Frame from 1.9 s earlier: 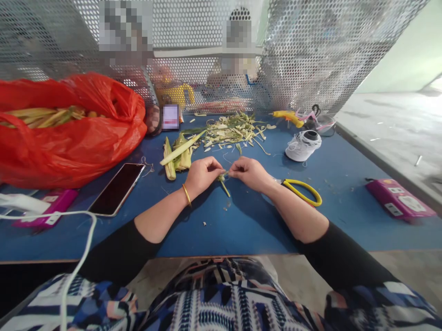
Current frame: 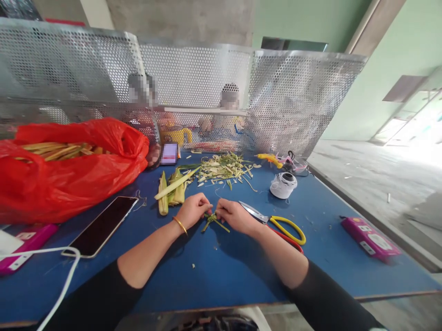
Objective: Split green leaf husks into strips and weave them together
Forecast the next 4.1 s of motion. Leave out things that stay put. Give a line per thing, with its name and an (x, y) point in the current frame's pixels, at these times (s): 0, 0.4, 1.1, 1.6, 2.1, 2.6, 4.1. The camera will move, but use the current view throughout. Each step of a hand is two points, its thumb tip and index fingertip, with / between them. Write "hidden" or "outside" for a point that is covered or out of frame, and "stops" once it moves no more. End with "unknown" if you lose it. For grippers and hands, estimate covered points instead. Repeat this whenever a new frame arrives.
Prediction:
small woven green leaf-strip piece: (212, 219) (209, 213) (215, 201) (216, 202) (245, 185) (251, 180) (245, 184)
left hand: (214, 205)/(209, 208) (213, 199)/(210, 201) (224, 203)/(222, 204) (217, 195)/(215, 203) (216, 189)/(215, 194) (221, 195)/(219, 196) (235, 174)/(232, 174)
right hand: (217, 211)/(219, 215) (210, 211)/(217, 215) (221, 195)/(224, 199) (226, 192)/(229, 195) (252, 175)/(255, 178) (263, 168)/(266, 174) (254, 173)/(257, 178)

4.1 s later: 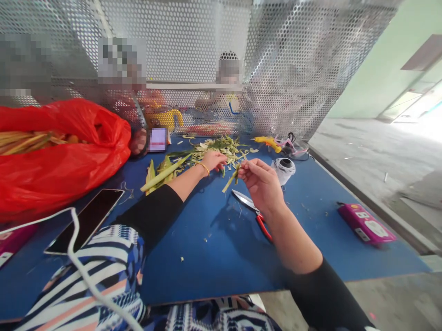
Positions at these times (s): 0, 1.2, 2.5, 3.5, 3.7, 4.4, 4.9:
small woven green leaf-strip piece: (235, 176) (226, 179) (212, 191) (199, 199) (199, 199) (198, 192) (189, 183)
scissors with red and yellow handles: (258, 216) (258, 216) (258, 216) (258, 216) (255, 216) (248, 195) (219, 206)
left hand: (229, 162)/(226, 162) (197, 167)/(199, 171) (218, 191)/(216, 194) (203, 196)/(202, 201) (203, 196)/(201, 201) (198, 190)/(199, 192) (189, 181)/(191, 183)
right hand: (245, 163)/(249, 169) (236, 169)/(240, 172) (222, 182)/(227, 184) (244, 186)/(244, 185) (267, 219)/(265, 215) (245, 199)/(244, 185) (217, 218)/(219, 205)

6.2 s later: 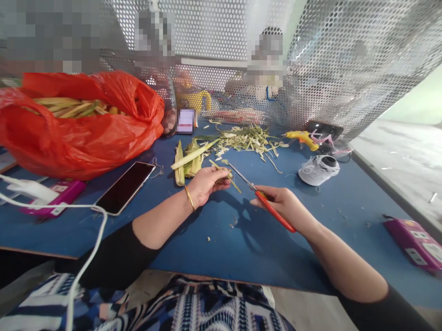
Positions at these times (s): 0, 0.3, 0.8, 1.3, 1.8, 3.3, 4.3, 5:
small woven green leaf-strip piece: (227, 173) (227, 164) (224, 161) (222, 159) (227, 161) stops
scissors with red and yellow handles: (262, 198) (275, 180) (262, 194) (265, 196) (265, 197) (273, 198) (270, 197) (267, 200)
left hand: (229, 173)/(229, 172) (227, 166)/(227, 163) (228, 164)/(221, 158) (228, 163)/(221, 157) (231, 166)/(224, 160) (224, 162)/(230, 163) stops
right hand: (248, 203)/(253, 204) (269, 181)/(258, 176) (263, 192)/(243, 193) (261, 195)/(245, 198) (257, 197)/(246, 199) (259, 199)/(258, 210) (254, 205)/(251, 209) (252, 211)/(254, 206)

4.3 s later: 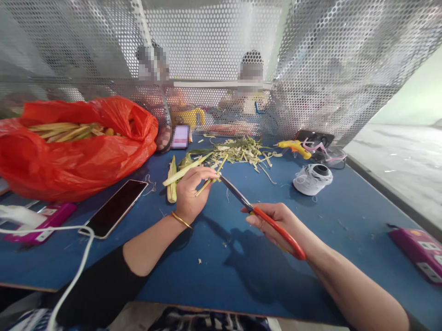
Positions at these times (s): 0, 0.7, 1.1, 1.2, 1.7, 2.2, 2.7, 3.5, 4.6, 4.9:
small woven green leaf-strip piece: (215, 176) (213, 178) (215, 177) (215, 178) (215, 178) (212, 174) (223, 186) (237, 209) (226, 194) (226, 193)
scissors with red and yellow handles: (258, 212) (257, 215) (258, 214) (258, 215) (260, 214) (262, 203) (257, 205) (257, 210) (260, 208) (256, 205)
left hand: (213, 178)/(218, 179) (211, 179)/(216, 179) (210, 181)/(217, 180) (210, 180)/(217, 180) (212, 180)/(217, 181) (215, 180)/(211, 174) (222, 188)/(223, 182) (246, 210)/(240, 207) (232, 193)/(226, 192) (233, 190)/(223, 190)
right hand: (242, 221)/(243, 225) (241, 228)/(246, 221) (243, 224)/(250, 228) (243, 225)/(250, 228) (244, 223)/(251, 229) (247, 209)/(248, 201) (260, 208)/(261, 208) (246, 207)/(249, 214) (273, 222)/(263, 203) (261, 216)/(253, 199)

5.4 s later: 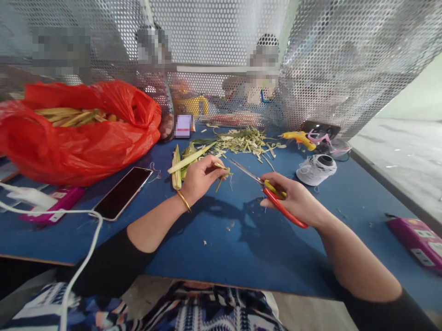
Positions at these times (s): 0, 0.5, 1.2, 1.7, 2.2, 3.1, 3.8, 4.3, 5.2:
small woven green leaf-strip piece: (224, 172) (223, 170) (225, 172) (224, 172) (223, 171) (224, 174) (230, 180) (230, 181) (218, 162)
scissors with red and yellow handles: (268, 190) (270, 194) (270, 197) (271, 197) (270, 196) (268, 193) (263, 198) stops
left hand: (231, 171)/(223, 170) (229, 171)/(223, 169) (231, 173)/(222, 170) (229, 173)/(222, 170) (227, 170)/(220, 168) (228, 170)/(221, 170) (233, 176)/(227, 174) (235, 177)/(228, 175) (219, 163)/(214, 160)
right hand: (257, 203)/(257, 185) (259, 204)/(256, 194) (259, 203)/(258, 197) (262, 200)/(259, 197) (261, 200)/(260, 195) (255, 201)/(254, 186) (252, 206)/(252, 207) stops

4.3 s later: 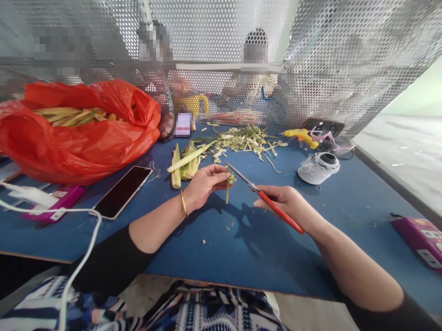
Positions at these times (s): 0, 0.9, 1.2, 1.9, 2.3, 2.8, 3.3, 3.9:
small woven green leaf-strip piece: (229, 180) (217, 160) (221, 163) (222, 164) (223, 164) (219, 164) (223, 168) (224, 173)
scissors with red and yellow handles: (262, 196) (261, 195) (261, 195) (262, 196) (261, 197) (261, 194) (255, 197) (271, 201)
left hand: (234, 176)/(228, 173) (218, 161)/(213, 158) (220, 163)/(216, 160) (221, 165)/(218, 162) (221, 165)/(217, 162) (222, 164)/(217, 163) (225, 166)/(222, 164) (231, 172)/(223, 170)
right hand: (251, 202)/(253, 205) (250, 206)/(253, 203) (249, 204)/(251, 198) (251, 202)/(253, 201) (249, 201)/(253, 203) (249, 198)/(254, 201) (255, 195)/(255, 195) (221, 184)/(226, 190)

